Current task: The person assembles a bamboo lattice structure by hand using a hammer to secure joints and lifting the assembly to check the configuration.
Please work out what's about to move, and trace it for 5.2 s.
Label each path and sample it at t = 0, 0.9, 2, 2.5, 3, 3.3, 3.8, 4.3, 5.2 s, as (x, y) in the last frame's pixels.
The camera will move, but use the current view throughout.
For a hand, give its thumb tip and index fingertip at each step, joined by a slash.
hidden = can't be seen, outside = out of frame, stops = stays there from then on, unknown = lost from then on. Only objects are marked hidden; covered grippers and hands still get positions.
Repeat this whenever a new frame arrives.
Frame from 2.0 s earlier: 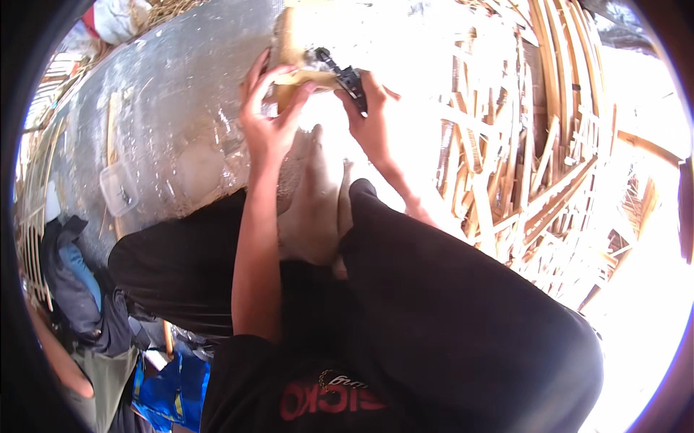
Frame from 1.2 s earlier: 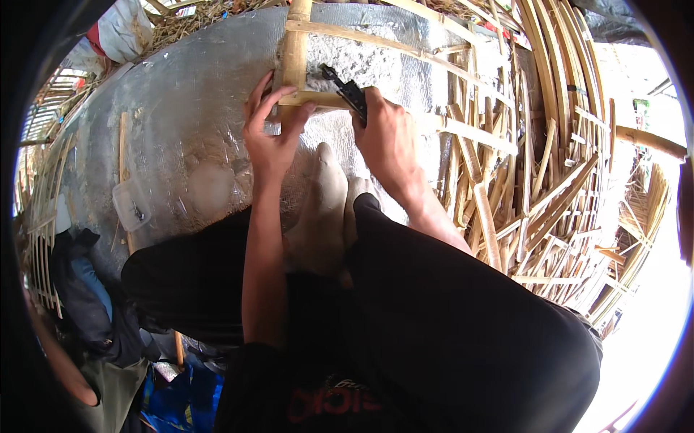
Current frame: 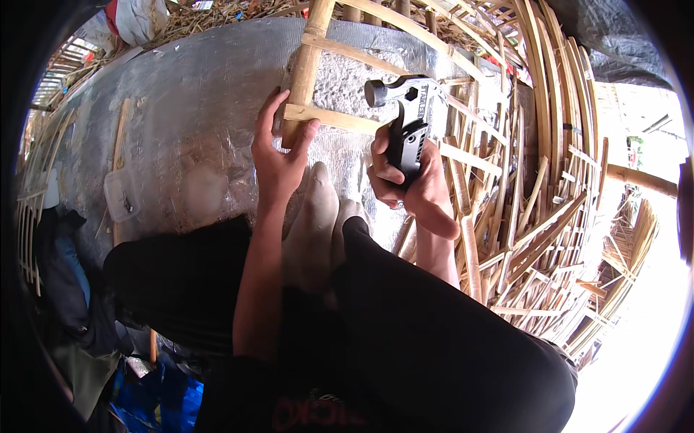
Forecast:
black claw hammer multi-tool: (410, 130) (397, 107) (392, 117) (385, 121) (391, 132) (377, 141) (334, 138) (342, 124) (367, 121)
bamboo lattice frame: (396, 60) (399, 34) (385, 38) (384, 57) (384, 59) (383, 59) (376, 63) (379, 52) (373, 44)
left hand: (315, 121)/(287, 93) (311, 124)/(282, 97) (344, 111)/(283, 108) (339, 115)/(281, 107) (338, 116)/(280, 108) (341, 117)/(282, 111) (337, 116)/(276, 112) stops
right hand: (462, 235)/(374, 145) (364, 131)/(396, 130) (386, 128)/(370, 134) (377, 130)/(364, 141) (382, 142)/(358, 147) (354, 145)/(361, 139) (344, 143)/(350, 148) (344, 138)/(358, 136) (358, 128)/(360, 139)

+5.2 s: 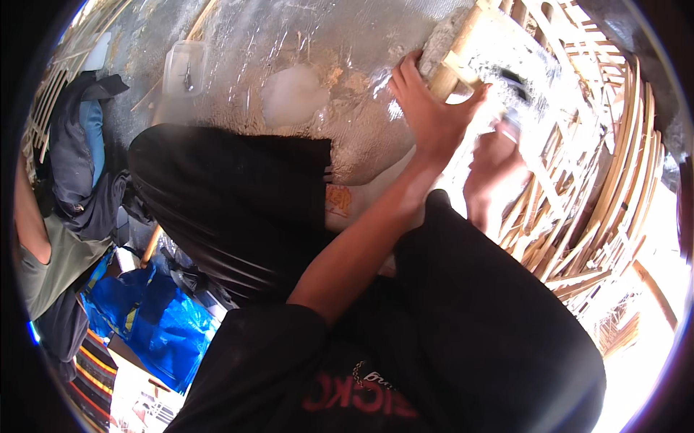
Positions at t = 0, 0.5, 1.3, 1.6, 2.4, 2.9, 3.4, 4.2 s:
black claw hammer multi-tool: (505, 114) (488, 100) (490, 97) (520, 110) (541, 128) (539, 116) (489, 91) (576, 232)
bamboo lattice frame: (540, 52) (540, 42) (541, 43) (543, 50) (546, 51) (545, 50) (543, 49) (571, 75)
left hand: (478, 89)/(420, 54) (476, 90)/(416, 56) (481, 89)/(419, 53) (477, 93)/(420, 58) (475, 92)/(420, 55) (485, 91)/(424, 53) (473, 95)/(415, 58) (446, 34)/(418, 56)
right hand: (498, 116)/(488, 126) (479, 110)/(486, 127) (487, 108)/(493, 109) (515, 124)/(506, 120) (516, 123)/(503, 118) (529, 120)/(509, 117) (482, 96)/(488, 111) (571, 223)/(567, 228)

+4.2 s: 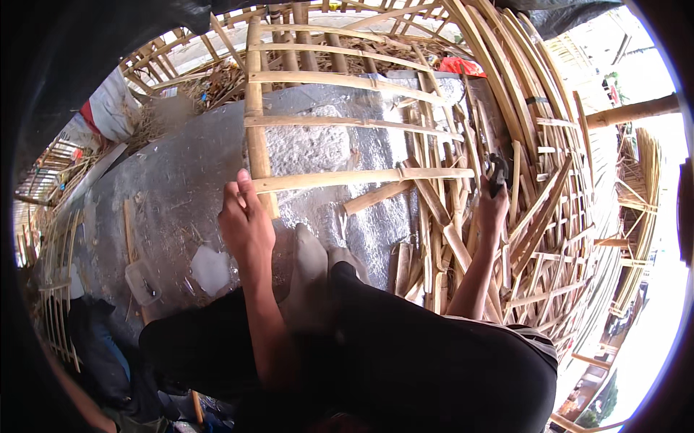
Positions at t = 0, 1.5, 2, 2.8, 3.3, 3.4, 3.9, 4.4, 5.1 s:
black claw hammer multi-tool: (497, 176) (474, 173) (390, 167) (365, 149) (370, 170) (368, 171) (369, 142) (373, 146) (379, 158)
bamboo lattice frame: (352, 92) (313, 72) (208, 110) (193, 111) (205, 102) (204, 102) (215, 116) (205, 109) (217, 104)
left hand: (243, 174)/(249, 194) (215, 186)/(207, 183) (141, 268)/(134, 260) (133, 246)/(131, 240) (136, 243)/(136, 238) (136, 243)/(137, 238) (145, 233)/(146, 237) (147, 233)/(145, 233) (136, 271)/(135, 269)
right hand: (484, 176)/(489, 180) (458, 161)/(456, 165) (367, 161)/(373, 174) (340, 145)/(353, 150) (358, 149)/(361, 165) (357, 150)/(362, 167) (358, 127)/(361, 136) (351, 134)/(364, 144) (360, 131)/(369, 144)

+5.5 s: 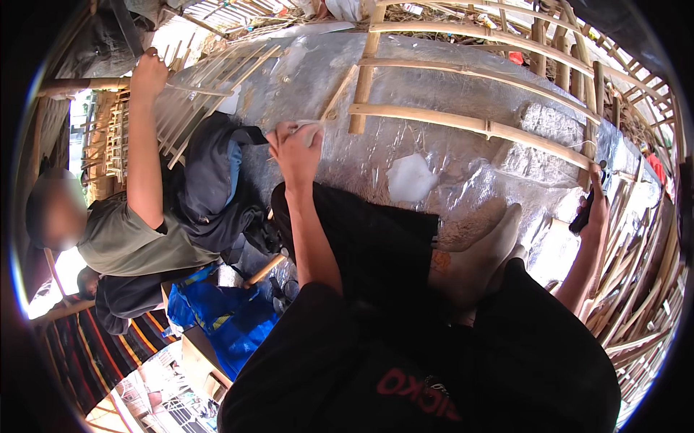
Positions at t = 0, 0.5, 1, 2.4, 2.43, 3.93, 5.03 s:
black claw hammer multi-tool: (588, 201) (585, 203) (581, 197) (579, 191) (579, 191) (581, 195) (620, 199)
bamboo lattice frame: (488, 52) (491, 54) (506, 55) (522, 56) (521, 56) (523, 66) (520, 71)
left hand: (318, 137)/(314, 130) (327, 137)/(325, 133) (465, 139)/(465, 131) (585, 163)/(590, 143) (586, 163)/(590, 144) (583, 155)/(585, 151) (586, 159)/(588, 156)
right hand: (593, 169)/(587, 183) (589, 170)/(582, 185) (586, 170)/(580, 185) (582, 167)/(572, 178) (582, 167)/(572, 178) (589, 175)/(580, 186) (610, 174)/(609, 179)

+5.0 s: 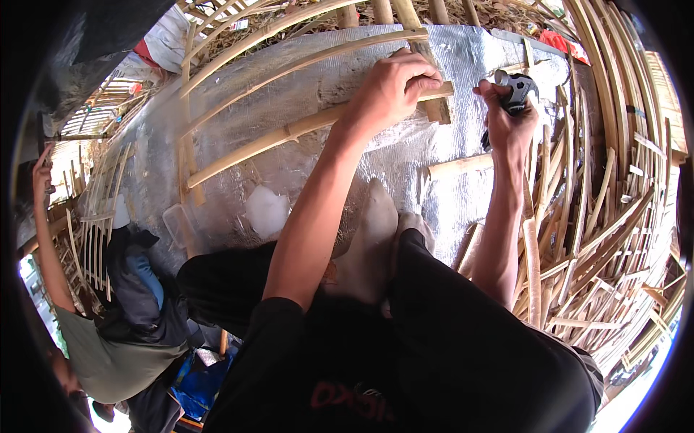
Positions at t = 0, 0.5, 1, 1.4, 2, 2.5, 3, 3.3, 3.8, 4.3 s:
black claw hammer multi-tool: (510, 102) (544, 110) (507, 167) (544, 192) (487, 123) (469, 106) (468, 109) (464, 108) (492, 105) (488, 105)
bamboo lattice frame: (304, 45) (301, 46) (299, 52) (294, 57) (291, 60) (288, 62) (288, 67) stops
right hand: (481, 82)/(484, 87) (530, 92)/(537, 105) (492, 161)/(500, 160) (529, 186)/(534, 190) (472, 125)/(474, 136) (466, 120)/(472, 115) (464, 119)/(470, 118) (470, 116)/(472, 124) (486, 113)/(481, 119) (477, 117)/(478, 122)

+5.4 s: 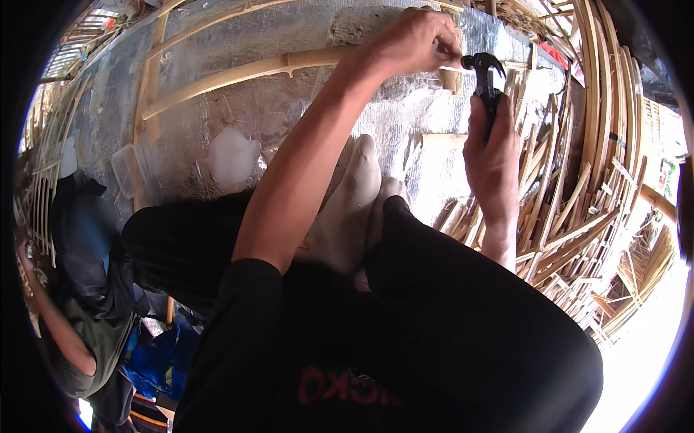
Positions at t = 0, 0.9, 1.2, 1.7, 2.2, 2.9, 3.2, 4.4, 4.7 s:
black claw hammer multi-tool: (487, 95) (485, 66) (479, 64) (488, 72) (501, 91) (500, 98) (499, 99) (491, 95) (514, 98)
bamboo lattice frame: (293, 11) outside outside outside outside outside outside outside outside
small metal nail: (458, 60) (444, 61) (443, 60) (454, 61) (460, 62) (463, 64) (462, 64) (454, 59) (463, 67)
left hand: (461, 64)/(461, 53) (444, 65)/(443, 58) (432, 60)/(438, 55) (442, 65)/(448, 55) (452, 63)/(456, 55) (450, 63)/(455, 60) (449, 63)/(455, 58) (451, 70)/(454, 62) (453, 69)/(456, 60)
right hand: (484, 102)/(492, 107) (463, 68)/(479, 81) (455, 60)/(459, 69) (466, 62)/(469, 71) (488, 100)/(495, 89) (489, 107)/(512, 87) (484, 109)/(505, 88) (487, 108)/(506, 86) (498, 107)/(518, 87)

